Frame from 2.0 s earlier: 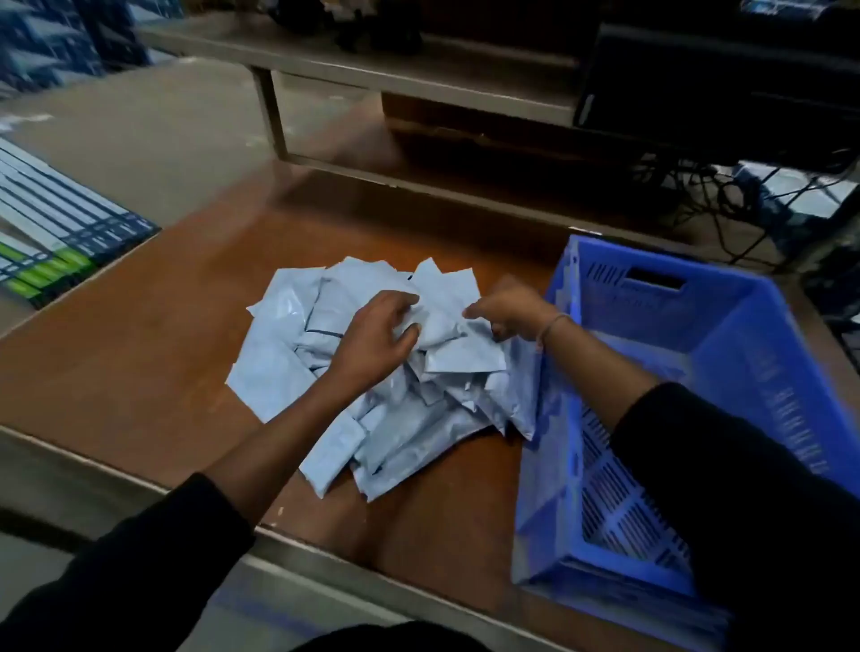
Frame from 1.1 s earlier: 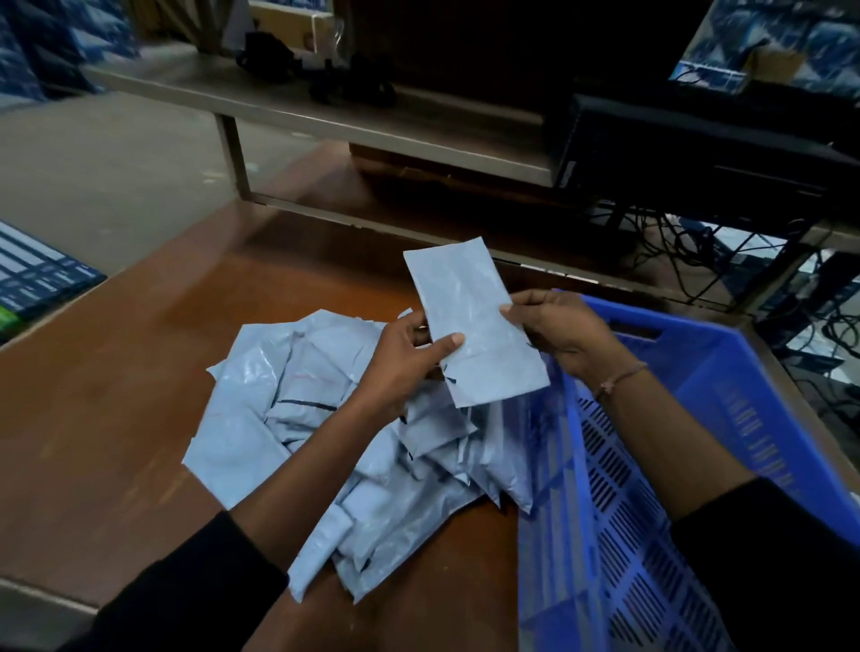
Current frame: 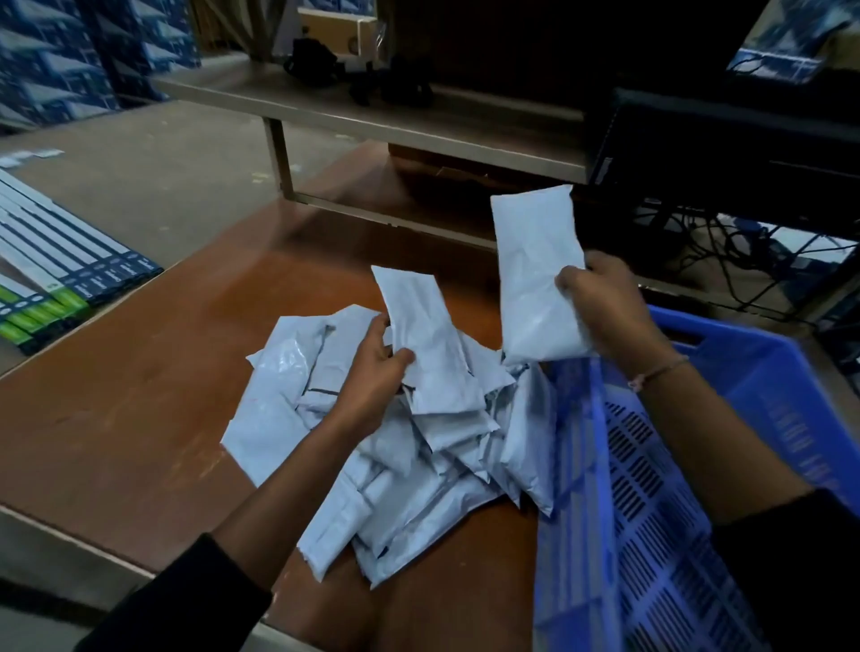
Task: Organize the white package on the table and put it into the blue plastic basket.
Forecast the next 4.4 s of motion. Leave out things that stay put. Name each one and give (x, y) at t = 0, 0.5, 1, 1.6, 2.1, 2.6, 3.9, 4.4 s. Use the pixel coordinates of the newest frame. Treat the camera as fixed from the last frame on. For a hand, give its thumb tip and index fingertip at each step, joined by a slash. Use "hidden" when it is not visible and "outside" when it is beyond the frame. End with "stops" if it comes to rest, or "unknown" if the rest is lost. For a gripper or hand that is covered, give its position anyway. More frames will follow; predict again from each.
white plastic package: (427, 343) (511, 288) hidden hidden hidden hidden hidden hidden
white plastic package: (540, 276) (548, 327) (688, 326) (682, 425) (667, 416) (657, 407) (671, 420) (671, 420)
left hand: (411, 350)/(408, 317) (546, 348)/(521, 294) (637, 328)/(679, 289) (647, 413)/(636, 381) (628, 427)/(634, 387) (631, 460)/(643, 398) (438, 389)/(444, 380) (427, 310)/(442, 331)
right hand: (556, 281)/(548, 280) (562, 348)/(584, 349) (713, 344)/(740, 266) (731, 416)/(715, 399) (707, 441)/(700, 402) (700, 441)/(683, 401) (466, 360)/(480, 370) (491, 351)/(489, 347)

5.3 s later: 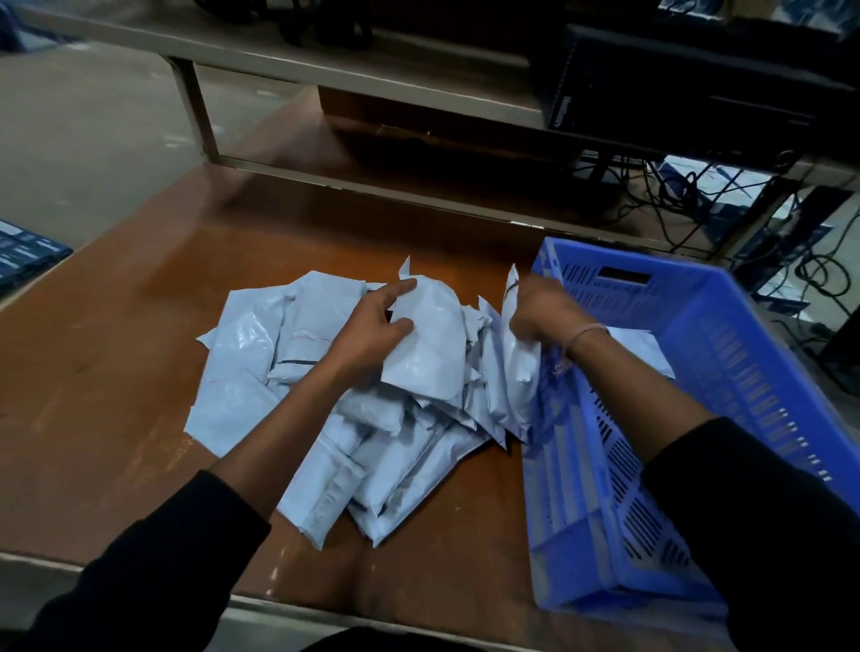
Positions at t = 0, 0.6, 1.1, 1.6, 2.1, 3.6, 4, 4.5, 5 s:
white plastic package: (427, 336) (417, 313) (470, 280) (531, 242) (651, 278) hidden hidden hidden hidden
white package with black stripe: (520, 350) (471, 313) (469, 294) (517, 297) (632, 309) (615, 339) (623, 339) stops
glossy white plastic package: hidden hidden hidden hidden hidden hidden (518, 371) (501, 382) (476, 292)
left hand: (409, 319)/(413, 280) (447, 298)/(424, 264) (461, 322)/(459, 211) (514, 300)/(514, 250) (634, 283)/(602, 250) (637, 331)/(633, 298) (456, 311)/(460, 304) (411, 325)/(417, 320) (453, 291)/(458, 302)
right hand: (524, 314)/(528, 304) (492, 309)/(504, 303) (512, 295)/(557, 225) (590, 284)/(595, 245) (705, 314)/(733, 299) (657, 326)/(647, 304) (537, 290)/(524, 291) (497, 360)/(501, 355) (510, 293)/(494, 281)

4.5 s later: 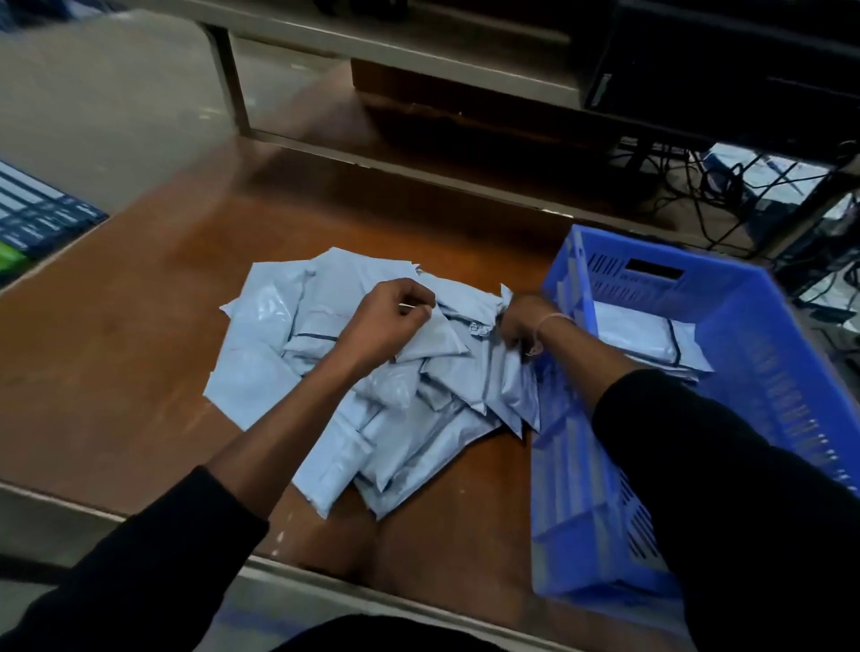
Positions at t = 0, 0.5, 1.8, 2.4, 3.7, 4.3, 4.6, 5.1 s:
glossy white plastic package: (515, 370) (495, 277) (427, 294) hidden hidden hidden hidden hidden
white plastic package: hidden hidden (453, 280) (488, 273) (644, 308) (645, 318) stops
left hand: (427, 306)/(433, 301) (471, 274)/(476, 286) (413, 262)/(431, 266) (497, 314)/(490, 234) (635, 309)/(629, 274) (635, 343)/(631, 299) (660, 311)/(663, 274) (482, 293)/(485, 291)
right hand: (512, 347)/(517, 343) (531, 280)/(514, 266) (461, 265)/(471, 262) (533, 272)/(565, 233) (675, 314)/(714, 306) (685, 348)/(679, 304) (692, 324)/(678, 293) (535, 302)/(545, 315)

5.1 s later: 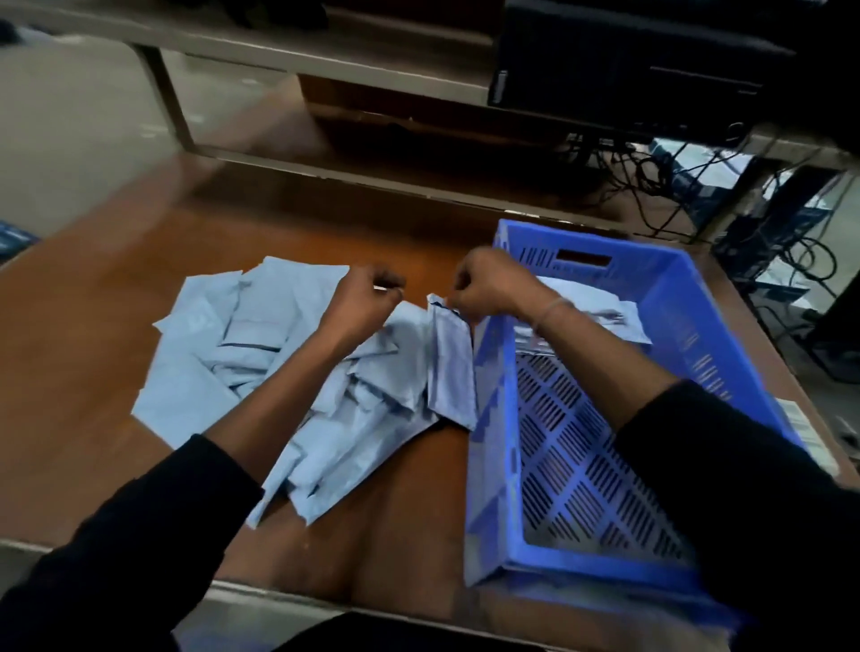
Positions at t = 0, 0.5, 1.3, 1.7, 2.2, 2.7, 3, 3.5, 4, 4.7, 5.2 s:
white plastic package: (451, 363) (456, 369) (335, 285) (322, 316) (344, 302) (361, 349) hidden hidden hidden hidden hidden
white plastic package: (403, 356) (403, 356) (403, 356) (407, 349) (405, 272) (413, 294) (459, 277) (613, 282) (617, 342) (584, 376) (587, 381)
left hand: (402, 291)/(407, 289) (369, 306)/(376, 301) (318, 275)/(316, 260) (299, 288)/(306, 280) (318, 274)/(334, 275) (419, 313)/(406, 265) (451, 312)/(474, 234) (582, 293)/(605, 261) (568, 353)/(585, 324) (537, 402)/(544, 364) (570, 435)/(540, 384)
right hand: (452, 297)/(464, 308) (437, 320)/(436, 310) (413, 317)/(417, 316) (402, 301)/(421, 323) (431, 246)/(438, 223) (446, 280)/(488, 260) (502, 267)/(564, 187) (667, 302)/(683, 248) (653, 360)/(646, 330) (618, 418)/(615, 364) (626, 398)/(626, 394)

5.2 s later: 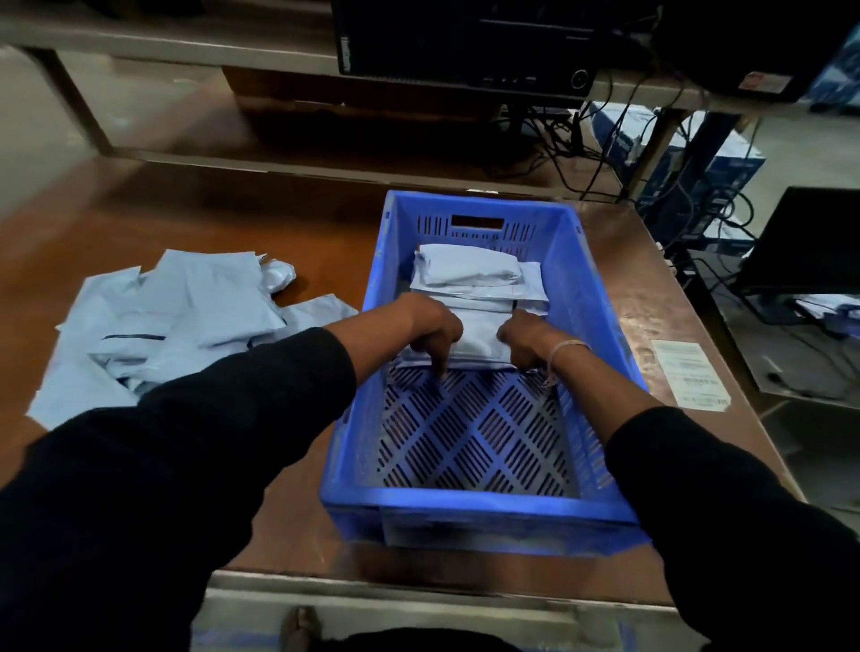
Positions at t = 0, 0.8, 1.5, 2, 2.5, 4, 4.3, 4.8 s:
white plastic package: (473, 339) (451, 330) (451, 330) (451, 330) (451, 330) (451, 330) (451, 330) hidden
white plastic package: (226, 298) (226, 298) (263, 291) (236, 248) (230, 252) (393, 182) (444, 164) hidden
white package with black stripe: hidden (307, 338) (307, 338) (307, 338) (316, 319) (357, 237) (438, 224) (471, 320)
left hand: (453, 391)/(439, 348) (275, 255)/(281, 241) (158, 275)/(159, 275) (186, 255)/(183, 250) (176, 249)/(183, 236) (299, 250)/(363, 162) (388, 225)/(415, 142) (446, 306)/(434, 281)
right hand: (515, 351)/(517, 349) (346, 242)/(342, 226) (253, 288)/(256, 284) (272, 272)/(269, 280) (305, 295)/(341, 268) (410, 225)/(442, 99) (512, 211)/(537, 146) (530, 304)/(546, 265)

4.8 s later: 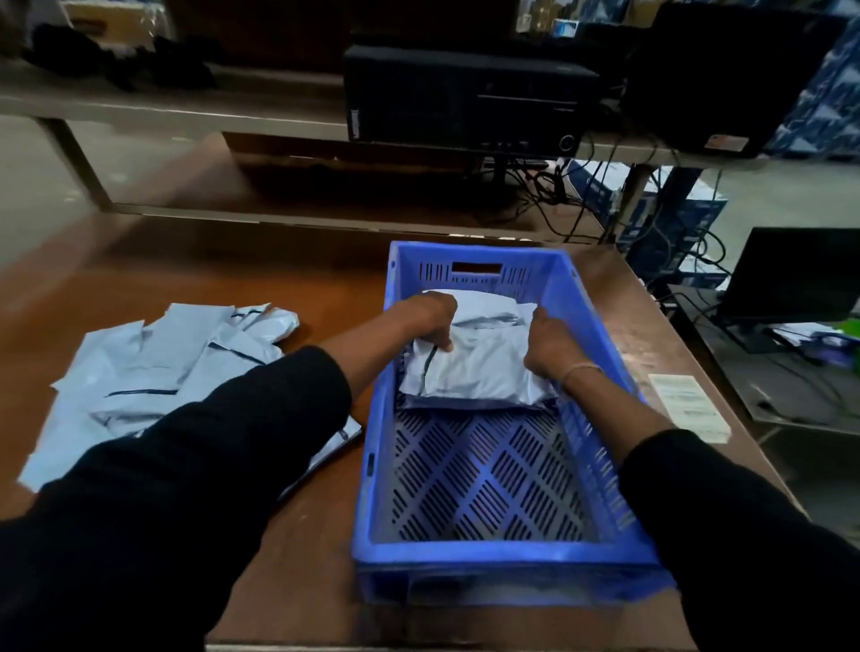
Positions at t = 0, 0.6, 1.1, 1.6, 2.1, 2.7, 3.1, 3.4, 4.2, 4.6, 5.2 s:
white package with black stripe: (477, 363) (474, 369) (472, 366) (445, 358) stops
white package with black stripe: (226, 366) (226, 366) (226, 366) (226, 366) (226, 366) (216, 401) (206, 328) (163, 328) (182, 309) (224, 295) (280, 252)
long white plastic package: hidden hidden hidden hidden hidden hidden (209, 411) (196, 423) (234, 343) (207, 324) (253, 297)
left hand: (453, 351)/(439, 326) (443, 405)/(456, 349) (436, 386)/(460, 345) (419, 330)/(425, 298) (208, 328)/(215, 313) (185, 368)/(179, 336) (192, 335)/(184, 319) (150, 327)/(148, 315) (179, 312)/(166, 294) (195, 292)/(247, 323) (280, 342)/(287, 277)
right hand: (534, 345)/(545, 307) (501, 404)/(497, 350) (508, 389)/(499, 348) (492, 349)/(478, 301) (266, 347)/(277, 322) (257, 350)/(256, 344) (264, 298)/(261, 296) (248, 370)/(268, 373) (315, 276)/(296, 269) (308, 262)/(289, 254) (328, 252)/(350, 234)

